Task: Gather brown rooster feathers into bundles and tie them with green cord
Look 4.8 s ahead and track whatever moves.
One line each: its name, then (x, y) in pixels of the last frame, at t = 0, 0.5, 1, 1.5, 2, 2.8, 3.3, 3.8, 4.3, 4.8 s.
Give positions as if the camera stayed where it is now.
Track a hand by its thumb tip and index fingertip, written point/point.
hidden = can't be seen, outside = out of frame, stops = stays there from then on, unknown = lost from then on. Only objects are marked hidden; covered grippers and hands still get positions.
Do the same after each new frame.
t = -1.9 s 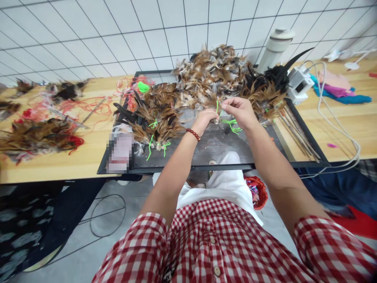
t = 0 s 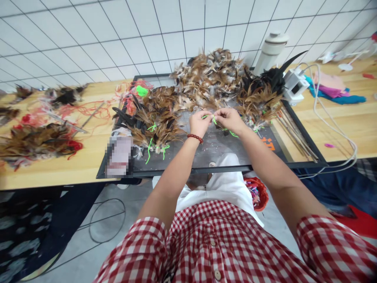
brown feather bundle with green cord: (209, 114) (207, 114) (210, 107) (206, 96) (150, 135) (156, 140) (160, 140) (153, 134) stops
left hand: (212, 115)/(213, 115) (208, 118)/(208, 119) (214, 107)/(212, 116) (205, 104)/(201, 105) (149, 152)/(148, 152) (159, 153)/(158, 150) (167, 155)/(166, 152) (214, 132)/(219, 131) (184, 113)/(178, 106) (183, 115)/(175, 104)
right hand: (213, 118)/(214, 119) (224, 112)/(224, 113) (220, 113)/(221, 113) (220, 112)/(219, 108) (219, 115)/(215, 114) (223, 110)/(220, 108) (228, 109)/(228, 108) (233, 122)/(229, 121) (183, 106)/(180, 103) (210, 113)/(203, 112)

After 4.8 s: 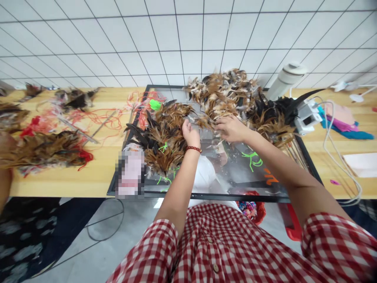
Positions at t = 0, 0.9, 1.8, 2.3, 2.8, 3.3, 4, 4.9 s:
single brown feather: (201, 122) (217, 128) (202, 150) (176, 160) (185, 158) (185, 158) hidden hidden
left hand: (193, 131)/(187, 119) (206, 128)/(209, 127) (191, 162)/(194, 163) (171, 174)/(171, 178) (193, 177)/(193, 173) (174, 141)/(173, 142) (195, 160)/(194, 160) (208, 132)/(204, 121)
right hand: (222, 134)/(214, 131) (228, 126)/(221, 124) (216, 150)/(214, 143) (222, 151)/(218, 151) (212, 149)/(206, 145) (227, 152)/(223, 151) (236, 158)/(231, 157) (220, 118)/(220, 109)

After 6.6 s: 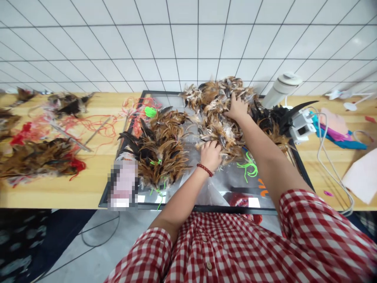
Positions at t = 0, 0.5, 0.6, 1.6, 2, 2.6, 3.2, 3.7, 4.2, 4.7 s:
small bunch of brown feathers: hidden hidden hidden (202, 133) (194, 138) (205, 150) (205, 153) (216, 156) (217, 156) (211, 148)
left hand: (218, 153)/(221, 149) (219, 151)/(220, 147) (218, 151)/(219, 147) (201, 140)/(203, 125) (194, 141)/(194, 131) (204, 151)/(207, 143) (201, 156)/(205, 148) (216, 149)/(216, 148) (221, 147)/(218, 146) (210, 135)/(208, 139)

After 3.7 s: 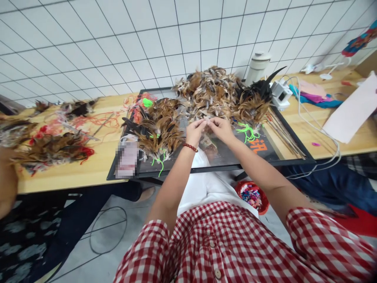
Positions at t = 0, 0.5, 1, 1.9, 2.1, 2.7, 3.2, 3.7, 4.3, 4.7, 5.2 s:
small bunch of brown feathers: (207, 127) (207, 125) (201, 121) (189, 117) (191, 117) (202, 120) (207, 118) (208, 121) (209, 121) (211, 124) (200, 121)
left hand: (206, 121)/(206, 120) (209, 118)/(207, 117) (200, 111)/(198, 115) (185, 105)/(182, 111) (188, 107)/(185, 110) (202, 111)/(199, 115) (205, 110)/(202, 113) (209, 114)/(207, 114) (210, 114)/(208, 117) (216, 116)/(213, 120) (195, 111)/(195, 113)
right hand: (205, 121)/(206, 127) (206, 117)/(207, 124) (200, 115)/(203, 121) (197, 141)/(194, 140) (203, 124)/(200, 123) (211, 125)/(205, 124) (208, 115)/(211, 119) (206, 118)/(209, 120) (211, 112)/(210, 112) (210, 113)/(212, 118) (210, 132)/(212, 131)

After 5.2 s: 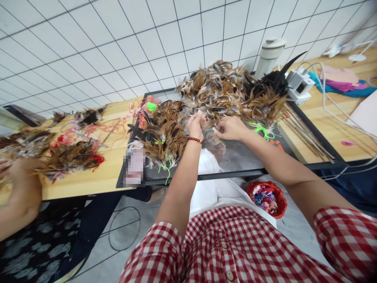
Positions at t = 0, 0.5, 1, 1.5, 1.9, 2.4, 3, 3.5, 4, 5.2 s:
small bunch of brown feathers: (206, 122) (212, 121) (215, 124) (217, 123) (215, 126) (215, 122) (216, 124) stops
left hand: (201, 112)/(200, 115) (210, 112)/(208, 113) (216, 114)/(215, 114) (215, 112)/(213, 116) (211, 115)/(213, 116) (210, 112)/(208, 116) (218, 112)/(215, 118) (221, 116)/(218, 120) (223, 117)/(222, 119) (218, 113)/(216, 114)
right hand: (217, 133)/(220, 132) (213, 118)/(216, 119) (214, 117)/(218, 122) (218, 111)/(221, 115) (228, 106)/(227, 110) (218, 114)/(218, 116) (217, 115)/(220, 117) (217, 117)/(218, 115) (218, 116)/(221, 117) (215, 119)/(219, 123)

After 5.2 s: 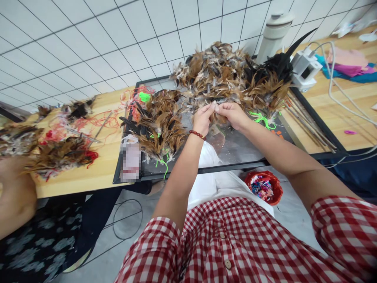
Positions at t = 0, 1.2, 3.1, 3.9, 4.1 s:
left hand: (216, 103)/(214, 104) (212, 102)/(211, 108) (199, 101)/(209, 102) (216, 104)/(215, 110) (214, 104)/(214, 108)
right hand: (213, 109)/(217, 114) (212, 107)/(217, 109) (220, 104)/(216, 103) (214, 110)/(216, 106) (212, 112)/(215, 106)

